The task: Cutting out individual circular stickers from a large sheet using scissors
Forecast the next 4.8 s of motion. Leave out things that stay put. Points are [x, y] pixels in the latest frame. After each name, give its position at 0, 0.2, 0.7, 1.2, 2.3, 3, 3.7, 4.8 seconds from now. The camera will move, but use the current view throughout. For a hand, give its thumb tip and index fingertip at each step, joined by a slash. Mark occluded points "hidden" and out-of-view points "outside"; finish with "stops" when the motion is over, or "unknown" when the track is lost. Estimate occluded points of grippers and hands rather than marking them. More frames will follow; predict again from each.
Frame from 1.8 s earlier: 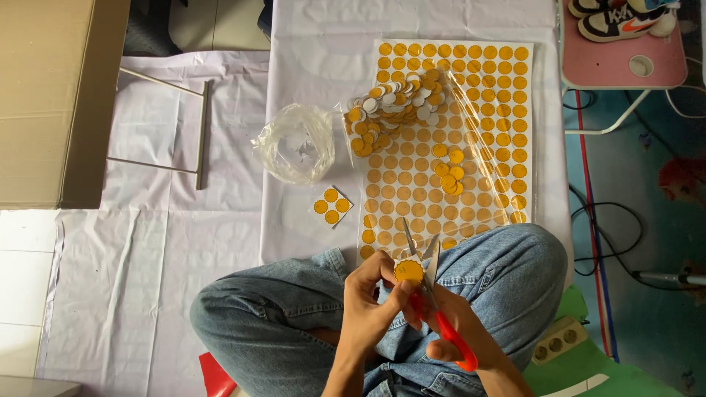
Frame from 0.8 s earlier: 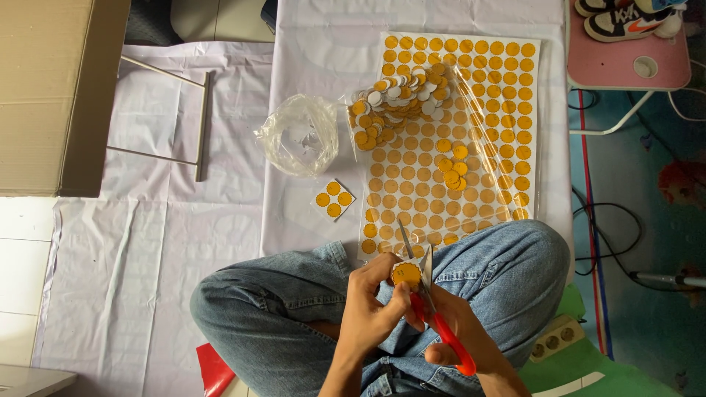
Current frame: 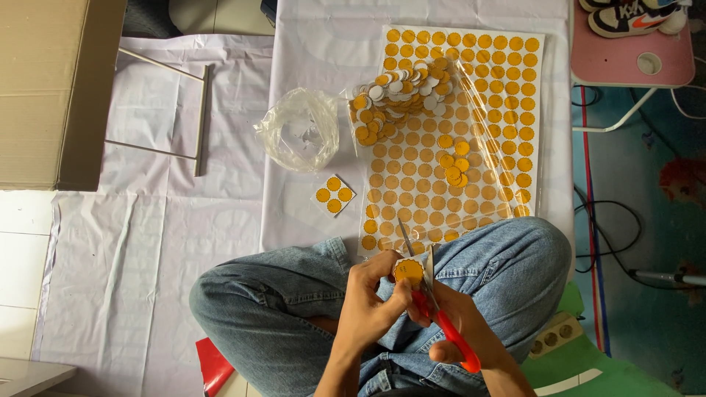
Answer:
left hand: [403, 281]/[386, 294] [402, 280]/[396, 293] [408, 279]/[401, 296] [409, 278]/[399, 295] [411, 276]/[399, 296] [418, 287]/[419, 316] [412, 284]/[407, 303] [420, 287]/[425, 312]
right hand: [438, 354]/[405, 302] [440, 353]/[401, 294] [442, 354]/[403, 294] [441, 353]/[407, 301] [438, 350]/[408, 300] [451, 364]/[409, 299] [443, 361]/[412, 304] [441, 361]/[421, 316]

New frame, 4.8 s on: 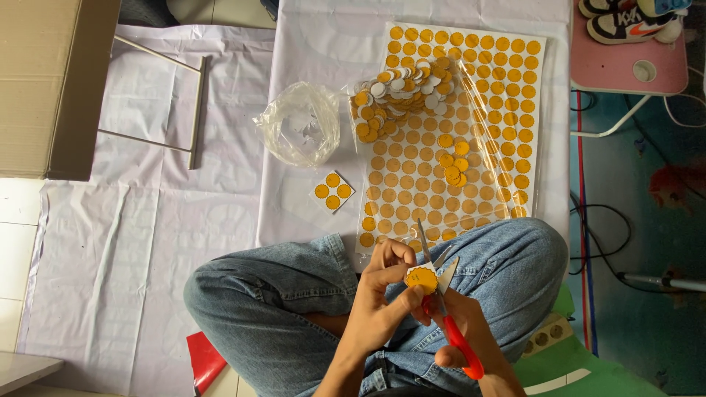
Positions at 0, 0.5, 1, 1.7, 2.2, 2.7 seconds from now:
left hand: [424, 285]/[428, 310] [418, 285]/[426, 306] [422, 286]/[424, 301] [433, 287]/[440, 300] [423, 284]/[426, 298] [412, 276]/[408, 287]
right hand: [444, 359]/[422, 314] [445, 359]/[413, 310] [443, 357]/[422, 320] [442, 351]/[428, 314] [437, 349]/[419, 316] [436, 347]/[405, 294]

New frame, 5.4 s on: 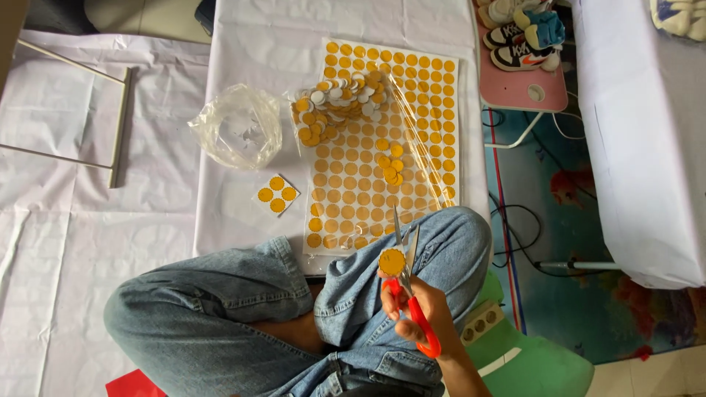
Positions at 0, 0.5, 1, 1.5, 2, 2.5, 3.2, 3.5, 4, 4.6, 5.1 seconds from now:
red-handled scissors: [409, 290] [396, 286] [393, 277] [381, 288] [382, 291] stops
round yellow sticker: [392, 262] [378, 258] [377, 252] [360, 260] [361, 264] stops
right hand: [400, 326]/[378, 279] [388, 321]/[366, 274] [386, 313]/[360, 268] [365, 327]/[363, 294] [374, 336]/[362, 288] [386, 339]/[370, 304] [387, 337]/[371, 307] [387, 337]/[370, 309] [384, 333]/[360, 300] [385, 335]/[364, 305] [384, 335]/[366, 306]

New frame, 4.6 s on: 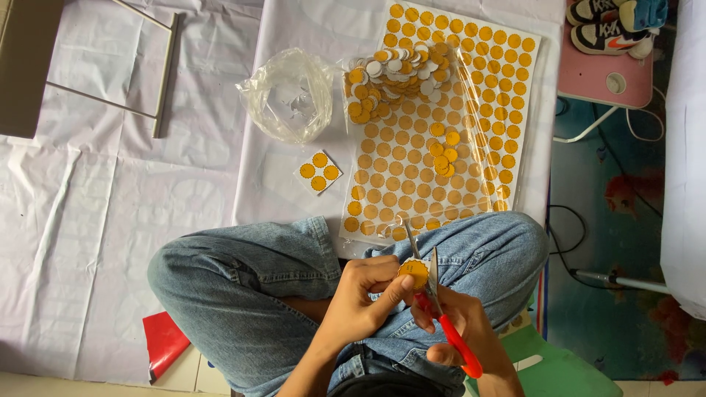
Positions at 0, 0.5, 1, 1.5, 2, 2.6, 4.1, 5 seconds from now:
left hand: [413, 276]/[405, 304] [415, 275]/[417, 311] [419, 278]/[411, 310] [420, 280]/[418, 317] [420, 280]/[417, 317] [423, 282]/[428, 311] [424, 285]/[423, 321] [426, 286]/[427, 319]
right hand: [436, 354]/[408, 309] [434, 351]/[410, 309] [440, 361]/[407, 305] [442, 360]/[412, 308] [440, 359]/[416, 316] [440, 359]/[423, 313] [431, 356]/[421, 318] [431, 352]/[424, 320]

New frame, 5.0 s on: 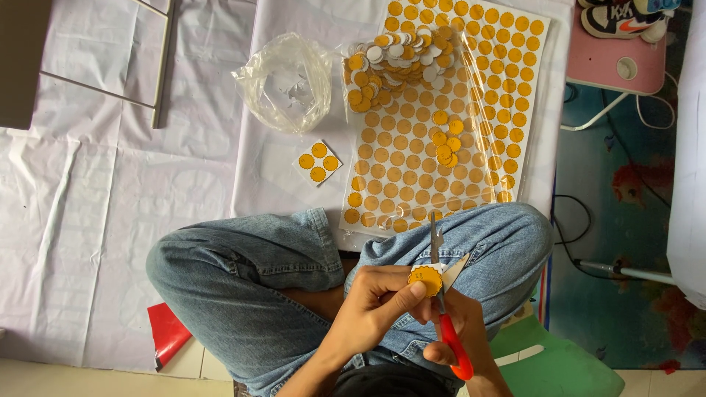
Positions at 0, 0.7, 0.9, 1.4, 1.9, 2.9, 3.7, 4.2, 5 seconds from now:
round yellow sticker: [425, 281] [422, 280] [419, 279] [420, 268] [411, 267] [413, 273] [415, 274] stops
left hand: [427, 285]/[428, 318] [423, 284]/[421, 317] [416, 280]/[416, 317] [407, 277]/[402, 288] [419, 273]/[399, 291] [424, 282]/[408, 293] [426, 283]/[406, 295] stops
right hand: [432, 351]/[425, 316] [428, 352]/[423, 319] [428, 356]/[423, 325] [420, 347]/[408, 299] [419, 353]/[412, 317] [429, 365]/[405, 294] [433, 367]/[406, 294] [432, 363]/[414, 310] [434, 364]/[426, 321]

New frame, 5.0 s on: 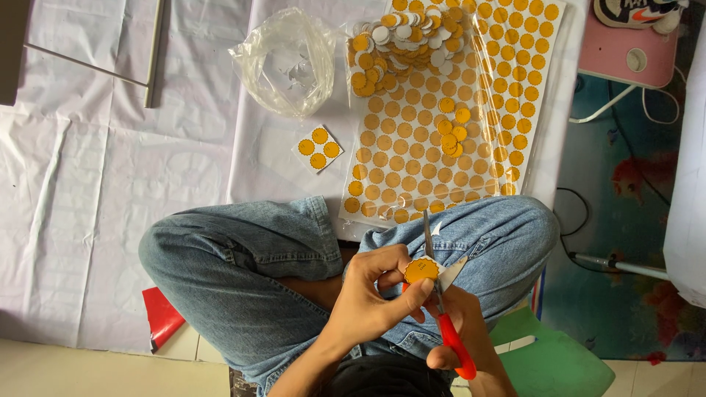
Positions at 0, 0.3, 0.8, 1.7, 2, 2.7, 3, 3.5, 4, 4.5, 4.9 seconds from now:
left hand: [432, 282]/[410, 294] [433, 282]/[411, 295] [432, 284]/[410, 299] [406, 265]/[400, 281] [405, 264]/[400, 280] [408, 263]/[403, 279] [408, 262]/[404, 280] [409, 264]/[406, 283] [412, 268]/[411, 287] stops
right hand: [435, 360]/[427, 315] [434, 359]/[428, 313] [430, 359]/[431, 320] [433, 358]/[401, 283] [433, 357]/[404, 294] [431, 353]/[414, 304] [430, 351]/[414, 303] [430, 350]/[412, 304] [431, 347]/[419, 311] [431, 346]/[424, 309] [435, 350]/[423, 305]

